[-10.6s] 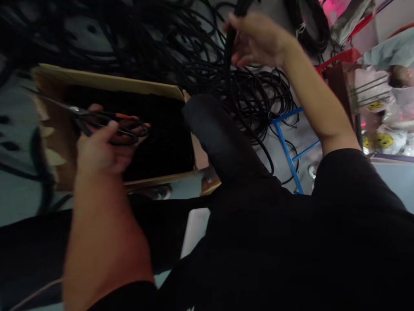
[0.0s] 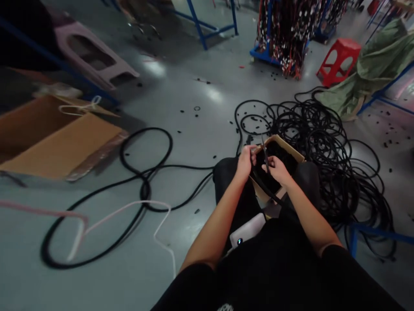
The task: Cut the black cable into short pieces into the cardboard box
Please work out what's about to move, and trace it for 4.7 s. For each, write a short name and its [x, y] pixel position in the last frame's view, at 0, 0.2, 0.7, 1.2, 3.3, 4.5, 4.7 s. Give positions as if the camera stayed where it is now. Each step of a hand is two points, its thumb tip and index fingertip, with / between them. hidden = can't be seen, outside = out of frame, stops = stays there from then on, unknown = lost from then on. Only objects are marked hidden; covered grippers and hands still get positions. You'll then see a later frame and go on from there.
black-handled scissors: [266, 156] [274, 170] [270, 189] [285, 163] [283, 169] [285, 170] [285, 172]
long black cable: [260, 184] [264, 187] [265, 172] [242, 172] [239, 206] [242, 203] [243, 203]
left hand: [252, 142]/[256, 148] [273, 150]/[266, 146] [272, 132]/[271, 142] [250, 134]/[247, 137] [268, 169]/[271, 169] [272, 170]/[272, 168] [274, 165]/[269, 166]
right hand: [259, 166]/[266, 161] [257, 183]/[268, 175] [263, 201]/[271, 195] [281, 175]/[282, 165] [275, 172]/[287, 177] [274, 173]/[287, 177] [277, 176]/[289, 177]

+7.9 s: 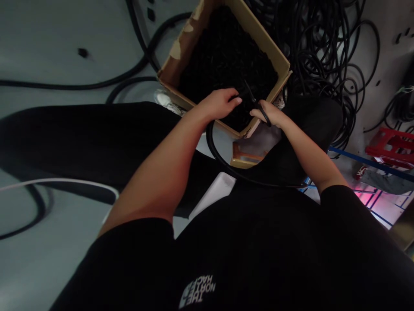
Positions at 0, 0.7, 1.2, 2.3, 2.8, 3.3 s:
long black cable: [213, 149] [215, 146] [215, 145] [218, 142] [220, 140] [222, 138]
left hand: [242, 99]/[242, 101] [238, 95]/[231, 93] [242, 99]/[241, 97] [240, 99]/[231, 99] unknown
right hand: [247, 114]/[255, 110] [252, 118]/[259, 115] [245, 114]/[254, 109] [249, 125]/[254, 120] [249, 110]/[258, 109] unknown

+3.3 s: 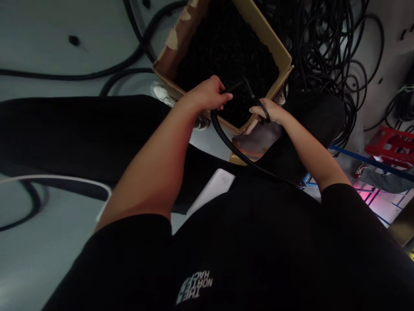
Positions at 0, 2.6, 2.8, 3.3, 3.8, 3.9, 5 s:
black-handled scissors: hidden [247, 97] [245, 99] [247, 103] [259, 96] [257, 96] [252, 94]
long black cable: [221, 134] [217, 138] [215, 138] [217, 139] [214, 144] [213, 148] [213, 143]
left hand: [229, 97]/[226, 92] [236, 99]/[235, 88] [228, 94]/[224, 89] [235, 103]/[236, 95] [239, 96]/[245, 89] [240, 98]/[243, 90] [242, 94]/[236, 85]

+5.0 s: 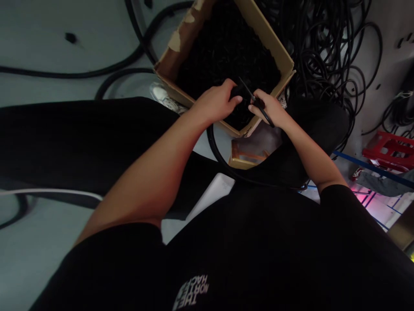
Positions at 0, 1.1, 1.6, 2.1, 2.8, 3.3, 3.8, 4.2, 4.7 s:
long black cable: [214, 147] [212, 144] [214, 143] [216, 143] [215, 142] [212, 141] [213, 143] [215, 142] [221, 141]
left hand: [245, 98]/[239, 89] [245, 92]/[241, 94] [239, 90]/[233, 91] [249, 94]/[246, 85] [242, 90]/[242, 91] [239, 89]/[240, 89] [240, 94]/[236, 87] [247, 92]/[236, 85] [249, 90]/[241, 85]
right hand: [241, 108]/[250, 105] [253, 109]/[252, 103] [245, 109]/[247, 103] [241, 105]/[249, 102] [249, 107]/[252, 102] [250, 105]/[252, 99] [245, 106]/[250, 102] [240, 110]/[244, 104] [239, 99]/[247, 99]

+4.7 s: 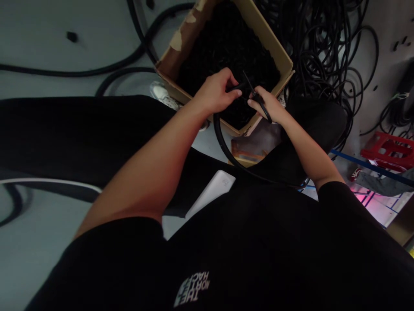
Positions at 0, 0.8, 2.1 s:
left hand: [249, 89]/[241, 85] [249, 94]/[249, 91] [246, 88]/[236, 83]
right hand: [238, 98]/[247, 99] [245, 105]/[250, 102] [238, 99]/[250, 99]

